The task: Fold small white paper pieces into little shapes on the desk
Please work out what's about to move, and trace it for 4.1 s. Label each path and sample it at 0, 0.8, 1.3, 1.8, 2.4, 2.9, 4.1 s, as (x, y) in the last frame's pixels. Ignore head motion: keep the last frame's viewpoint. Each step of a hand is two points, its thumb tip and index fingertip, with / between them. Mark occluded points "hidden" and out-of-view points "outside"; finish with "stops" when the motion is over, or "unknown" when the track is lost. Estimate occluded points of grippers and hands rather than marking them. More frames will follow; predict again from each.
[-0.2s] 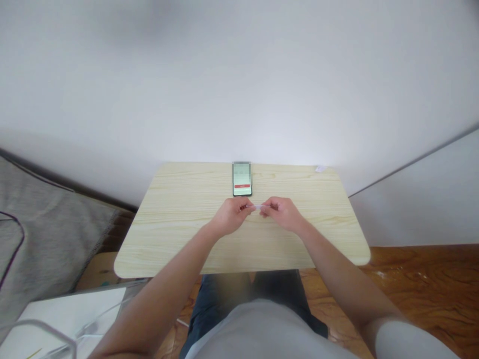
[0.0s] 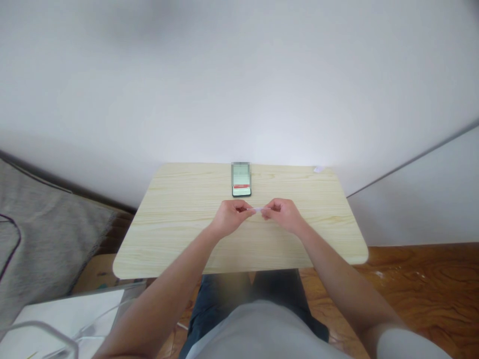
small folded white paper strip: (259, 209) (256, 210) (295, 195) (304, 185) (315, 173) stops
left hand: (256, 209)/(253, 213) (250, 213)/(254, 208) (239, 208)/(243, 207) (231, 199)/(233, 195) (241, 198)/(241, 187) stops
right hand: (263, 210)/(265, 213) (263, 208)/(263, 211) (298, 191)/(298, 191) unknown

